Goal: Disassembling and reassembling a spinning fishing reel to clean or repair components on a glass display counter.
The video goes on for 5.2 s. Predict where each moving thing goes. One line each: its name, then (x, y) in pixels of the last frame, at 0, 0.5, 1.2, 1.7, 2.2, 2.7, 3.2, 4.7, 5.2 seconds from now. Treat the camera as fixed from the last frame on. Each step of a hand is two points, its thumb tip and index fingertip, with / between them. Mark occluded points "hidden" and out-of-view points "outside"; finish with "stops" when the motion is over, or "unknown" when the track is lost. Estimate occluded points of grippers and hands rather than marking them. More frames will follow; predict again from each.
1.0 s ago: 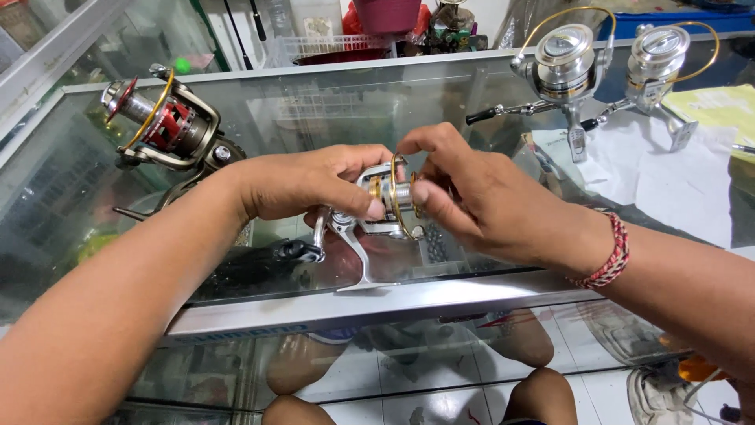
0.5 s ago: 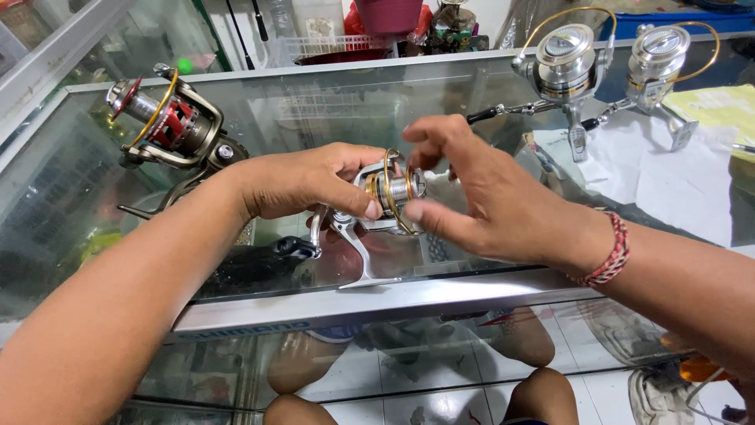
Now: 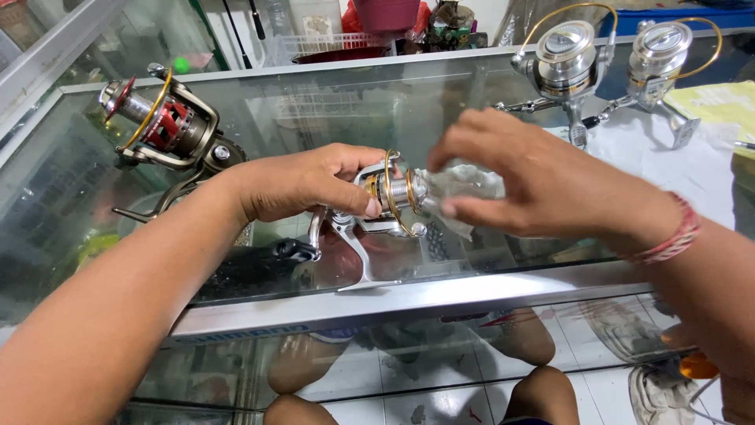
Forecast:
small crumpled white tissue: (462, 191) (453, 205) (463, 197) (455, 219) (460, 211) (447, 196) (446, 176) (467, 191) (466, 196)
right hand: (445, 209)/(438, 180) (425, 187)/(426, 184) (448, 200)/(432, 185) (436, 188)/(423, 188) (429, 197)/(431, 187) (462, 196)/(442, 195) (425, 185)/(428, 176) (431, 198)/(433, 189) (431, 187)/(434, 184)

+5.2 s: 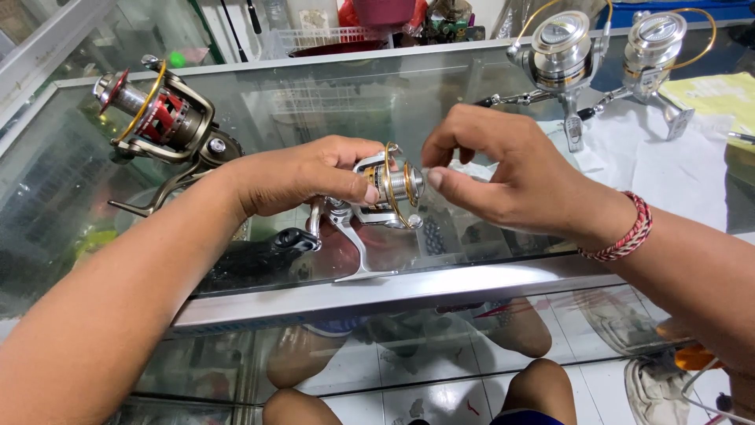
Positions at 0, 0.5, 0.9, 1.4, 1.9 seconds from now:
right hand: (427, 177)/(430, 174) (415, 205)/(411, 166) (414, 181)/(423, 186) (436, 203)/(425, 183) (417, 186)/(415, 179)

